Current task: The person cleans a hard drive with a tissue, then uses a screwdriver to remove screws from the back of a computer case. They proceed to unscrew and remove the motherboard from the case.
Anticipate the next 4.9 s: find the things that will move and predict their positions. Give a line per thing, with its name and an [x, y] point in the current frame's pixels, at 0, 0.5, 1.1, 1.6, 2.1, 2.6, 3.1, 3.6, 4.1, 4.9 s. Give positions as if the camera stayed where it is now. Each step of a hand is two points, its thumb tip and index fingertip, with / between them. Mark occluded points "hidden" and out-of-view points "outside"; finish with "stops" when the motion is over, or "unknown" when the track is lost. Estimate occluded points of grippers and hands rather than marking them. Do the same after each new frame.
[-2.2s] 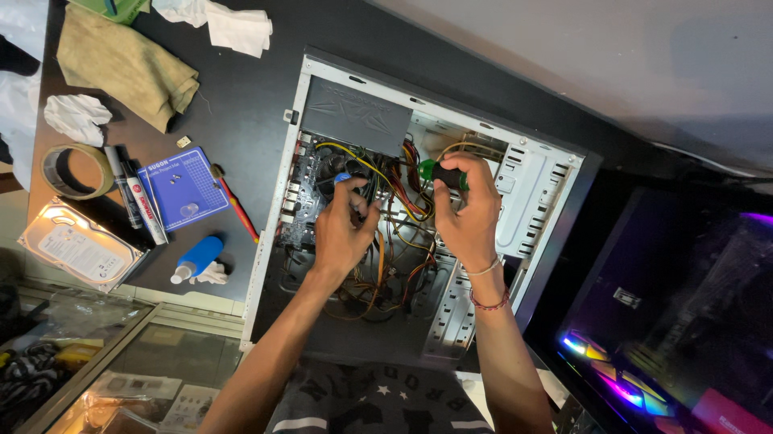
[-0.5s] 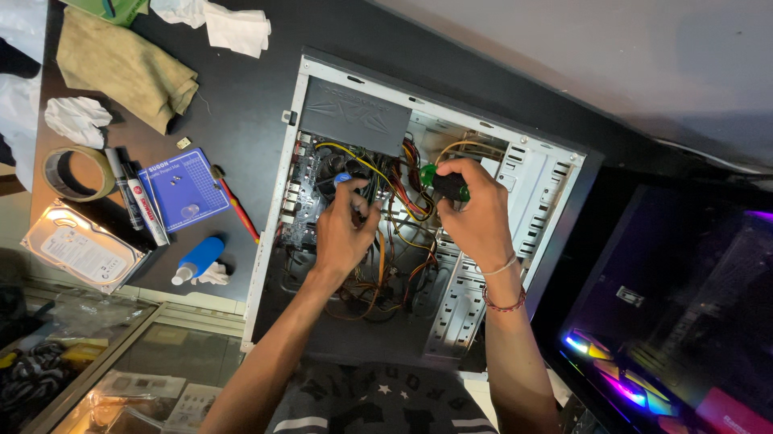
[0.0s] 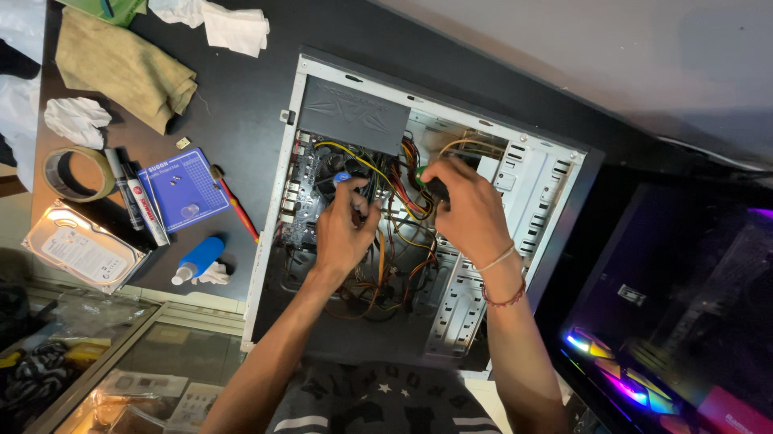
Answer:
green and black screwdriver: [423, 175] [428, 164] [434, 168] [451, 170] stops
bundle of coloured power cables: [408, 182] [408, 182] [408, 182] [409, 155] [422, 162] [422, 162] [427, 168] [427, 168] [427, 169] [431, 178]
left hand: [376, 211]/[367, 192] [377, 212]/[366, 193] [379, 213]/[369, 194] [409, 201]/[403, 191] [421, 176]/[417, 180] [419, 174]/[414, 174] [419, 180]/[415, 170] [424, 175]/[417, 167] [425, 179]/[419, 168] [423, 176]/[420, 173]
right hand: [441, 207]/[424, 186] [441, 185]/[431, 157] [442, 185]/[439, 172] [457, 189]/[461, 171] stops

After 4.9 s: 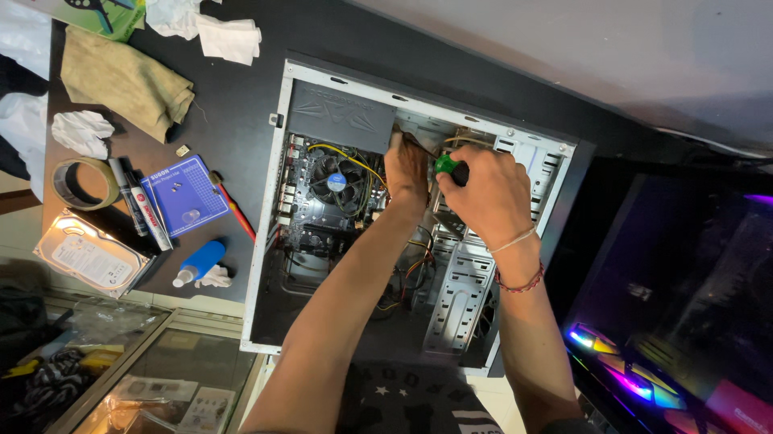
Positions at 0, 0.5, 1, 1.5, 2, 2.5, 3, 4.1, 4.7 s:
green and black screwdriver: [444, 163] [445, 163] [445, 164] [446, 164] [464, 183] [480, 201] [431, 214] [433, 234] [392, 301]
bundle of coloured power cables: [424, 175] [425, 177] [424, 177] [420, 178] [415, 182] [409, 181] [403, 179] stops
small metal screw: hidden hidden hidden hidden [414, 139] [430, 151] hidden [389, 170] [324, 243]
left hand: [416, 173]/[413, 170] [424, 175]/[411, 167] [411, 174]/[408, 170] [409, 165]/[409, 169] [417, 196]/[417, 179] [394, 195]/[399, 169] [377, 204]/[386, 184] [373, 182]/[388, 165] [325, 201]/[365, 197]
right hand: [444, 182]/[454, 165] [445, 181]/[454, 165] [444, 182]/[455, 163] [444, 183]/[454, 165] [475, 204]/[480, 186] [484, 224]/[493, 207] [427, 227]/[438, 216] [437, 256]/[448, 239] [404, 329]/[404, 302]

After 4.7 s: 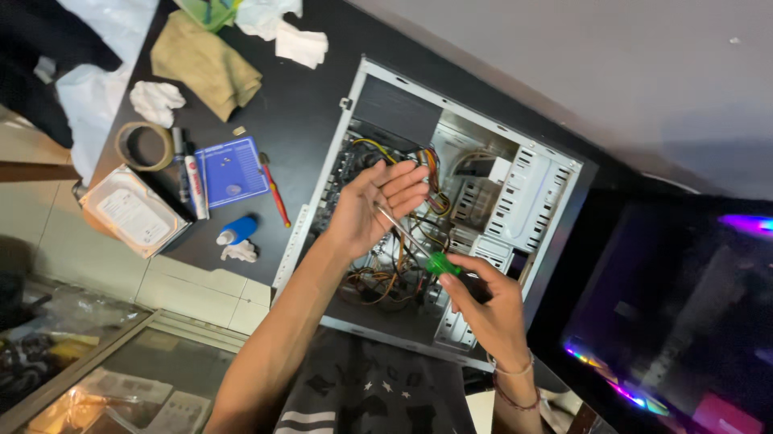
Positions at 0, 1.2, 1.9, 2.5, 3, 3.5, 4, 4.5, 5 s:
green and black screwdriver: [435, 262] [260, 222] [238, 196] [244, 184] [254, 186] [261, 197] [318, 235] [358, 230] [354, 223]
small metal screw: [378, 207] [200, 174] [251, 171] hidden hidden [231, 162] stops
left hand: [386, 170]/[417, 173] [214, 195]/[232, 163] [241, 184]/[249, 171] [240, 180]/[251, 168] [236, 182]/[251, 162] [253, 180]/[267, 195] [335, 238]/[343, 252] [371, 225]/[376, 208] [366, 220]/[372, 200]
right hand: [445, 284]/[444, 265] [269, 244]/[276, 229] [238, 212]/[256, 202] [241, 197]/[263, 189] [249, 196]/[270, 190] [263, 211]/[277, 200] [397, 234]/[386, 237] [407, 213]/[411, 202] [396, 200]/[405, 198]

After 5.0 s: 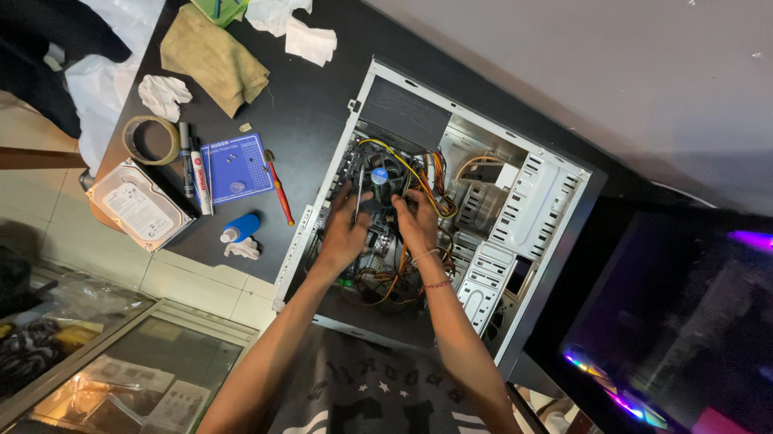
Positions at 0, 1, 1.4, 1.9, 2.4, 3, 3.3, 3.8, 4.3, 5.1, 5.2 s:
green and black screwdriver: [354, 225] [339, 236] [340, 242] [345, 243] [346, 251] [311, 243] [332, 243] [342, 238] [345, 225] [352, 215] [351, 219]
motherboard with CPU fan: [380, 206] [371, 206] [369, 205] [370, 203] [380, 206] [387, 213] [397, 216] [403, 210] [400, 203] [407, 207] [409, 211]
left hand: [366, 223]/[373, 203] [349, 232]/[360, 222] [350, 239]/[360, 228] [356, 246]/[368, 234] [358, 250]/[376, 238] [335, 235]/[338, 216] [359, 244]/[358, 225] [361, 229]/[361, 222] [356, 224]/[358, 218] [383, 217]/[378, 210] [383, 223]/[379, 213]
right hand: [398, 202]/[407, 200] [363, 207]/[390, 165] [359, 203]/[389, 159] [369, 205]/[391, 163] [372, 212]/[399, 166] [383, 228]/[424, 186] [393, 231]/[432, 191] [403, 229]/[438, 188] [400, 222]/[440, 186] [403, 228]/[441, 189] [400, 231]/[441, 190]

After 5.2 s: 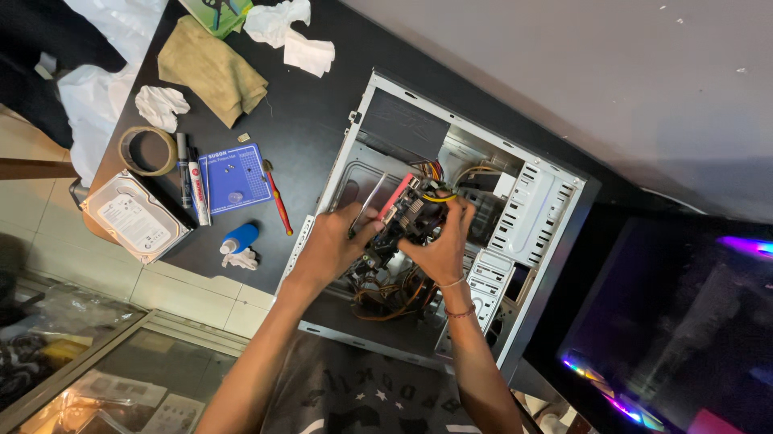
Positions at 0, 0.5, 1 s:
motherboard with CPU fan: [408, 221] [414, 233] [423, 245]
left hand: [383, 233]/[379, 222] [381, 232]/[384, 229] [380, 245]/[386, 249]
right hand: [399, 240]/[439, 199] [410, 254]/[449, 211] [416, 264]/[459, 223]

